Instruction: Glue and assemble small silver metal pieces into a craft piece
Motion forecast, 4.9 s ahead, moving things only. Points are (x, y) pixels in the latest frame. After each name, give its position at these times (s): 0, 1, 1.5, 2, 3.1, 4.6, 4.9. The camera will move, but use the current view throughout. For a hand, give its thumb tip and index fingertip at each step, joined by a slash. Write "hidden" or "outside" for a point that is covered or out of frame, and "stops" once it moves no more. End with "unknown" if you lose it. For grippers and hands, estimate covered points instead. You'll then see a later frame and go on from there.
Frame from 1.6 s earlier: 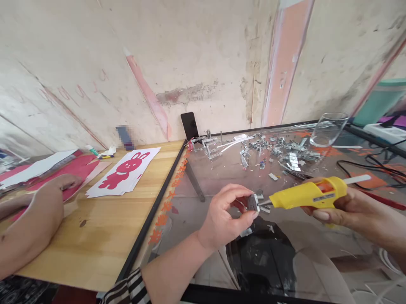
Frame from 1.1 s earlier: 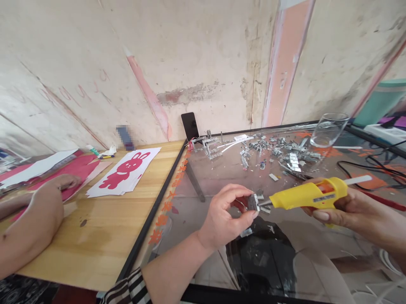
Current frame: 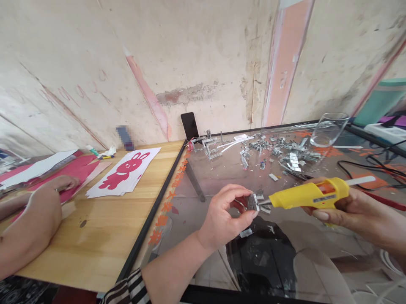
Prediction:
yellow hot glue gun: (313, 194) (313, 194) (312, 196) (312, 196) (313, 196) hidden (320, 179)
panel of joined silver metal strips: (252, 203) (252, 203) (251, 201) (251, 200) (251, 201) (250, 202) (245, 212)
left hand: (255, 214)/(255, 197) (256, 213)/(256, 198) (254, 212)/(253, 196) (254, 211)/(252, 195) (254, 212)/(253, 196) (252, 212)/(252, 198) (246, 223)/(250, 212)
right hand: (312, 215)/(305, 203) (310, 214)/(298, 195) stops

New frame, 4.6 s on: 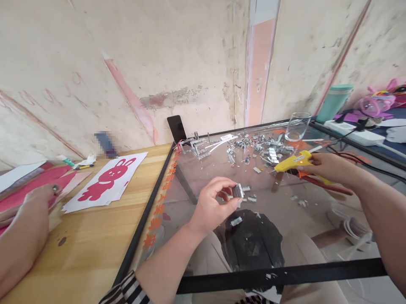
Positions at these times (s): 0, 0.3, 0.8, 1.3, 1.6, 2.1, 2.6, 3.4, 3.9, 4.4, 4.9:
yellow hot glue gun: hidden (293, 166) (303, 164) stops
panel of joined silver metal strips: (237, 192) (235, 202) (220, 206) (243, 225) (247, 228) (248, 228) (248, 227) (248, 228) (249, 227) (249, 226) (248, 220)
short silver metal strip: (236, 221) (236, 221) (250, 226) (266, 231) (265, 229) (259, 228) (257, 228) (257, 228) (257, 227) (257, 225) (256, 220)
left hand: (240, 201)/(239, 188) (236, 211)/(238, 201) (222, 213)/(225, 206) (243, 234)/(247, 225) (248, 238)/(250, 227) (253, 238)/(251, 226) (255, 240)/(251, 226) (257, 242)/(251, 227) (254, 247)/(249, 221) (251, 236)/(250, 223) (249, 229)/(248, 216)

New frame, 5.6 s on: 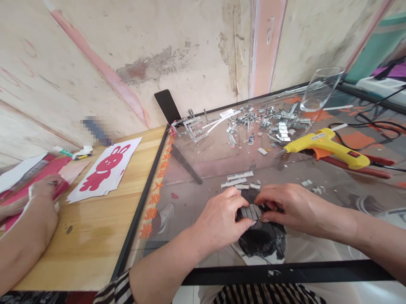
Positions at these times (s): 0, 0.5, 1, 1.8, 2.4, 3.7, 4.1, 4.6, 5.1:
panel of joined silver metal strips: (249, 212) (250, 214) (250, 209) (250, 210) (247, 210) (258, 220) (257, 217) stops
short silver metal strip: (258, 211) (258, 212) (256, 211) (256, 211) (255, 210) (266, 220) (265, 217) (262, 215) (262, 216)
left hand: (251, 221)/(251, 211) (254, 226)/(254, 211) (250, 221)/(248, 218) (251, 216)/(248, 219) (251, 221)/(250, 203) (255, 228)/(257, 217) (251, 226)/(256, 215) (249, 225)/(253, 212) (252, 228)/(252, 216)
right hand: (264, 213)/(259, 210) (265, 213)/(261, 209) (263, 211)/(259, 210) (260, 212)/(258, 209) (262, 213)/(258, 207) (312, 146)/(308, 151) (365, 112)/(350, 120) (302, 135)/(298, 141) (265, 134)/(267, 128)

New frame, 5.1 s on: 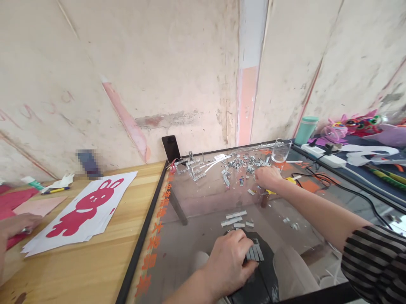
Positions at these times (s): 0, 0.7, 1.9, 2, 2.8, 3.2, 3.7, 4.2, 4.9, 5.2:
long silver metal strip: hidden hidden (269, 239) (268, 234) (253, 212) (250, 206) (249, 204) (247, 214) (248, 217) (248, 220)
left hand: (254, 265)/(253, 253) (257, 267)/(255, 251) (262, 238)/(264, 228) (259, 233)/(264, 235) (246, 215)/(252, 217) (241, 218)/(246, 206) (242, 218)/(242, 207) (242, 217)/(249, 216) (243, 217)/(246, 217) (247, 221)/(248, 225)
right hand: (252, 177)/(253, 173) (258, 164)/(256, 165) (264, 234)/(264, 235) (262, 228)/(262, 230) (252, 215)/(252, 215) (256, 203)/(255, 205) (255, 201)/(254, 202) (249, 216)/(249, 216) (250, 216)/(249, 216) (252, 218)/(248, 217)

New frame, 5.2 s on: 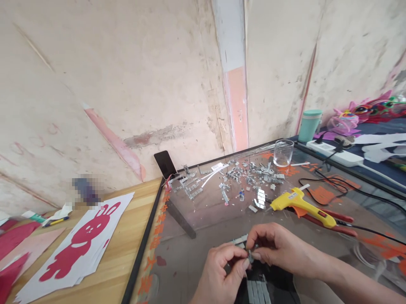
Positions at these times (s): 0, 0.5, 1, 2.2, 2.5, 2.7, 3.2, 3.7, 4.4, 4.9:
long silver metal strip: (249, 257) (251, 254) (252, 249) (251, 263) (255, 270) (256, 273) (260, 280) (270, 260) (284, 176) hidden
left hand: (247, 260)/(249, 263) (244, 257)/(248, 258) (239, 259)/(249, 250) (242, 264)/(250, 266) (247, 267)/(255, 272) (249, 272)/(256, 278) (253, 274)/(255, 280) (249, 272)/(253, 276) (259, 284)/(259, 287) (258, 285)/(260, 289)
right hand: (254, 255)/(249, 253) (253, 253)/(252, 252) (253, 244)/(252, 245) (257, 267)/(254, 269) (257, 273)/(258, 274) (261, 282)/(261, 279) (267, 296)/(266, 284) (278, 269)/(270, 261) (284, 179)/(282, 176) (272, 173)/(266, 172)

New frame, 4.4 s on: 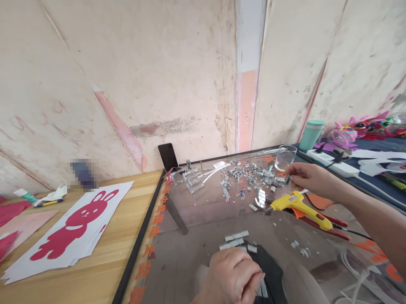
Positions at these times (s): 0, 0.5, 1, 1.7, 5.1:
right hand: (288, 180)/(285, 178) (274, 175)/(268, 174) (259, 195)/(258, 191) (274, 175)/(274, 175) (274, 273)/(261, 269)

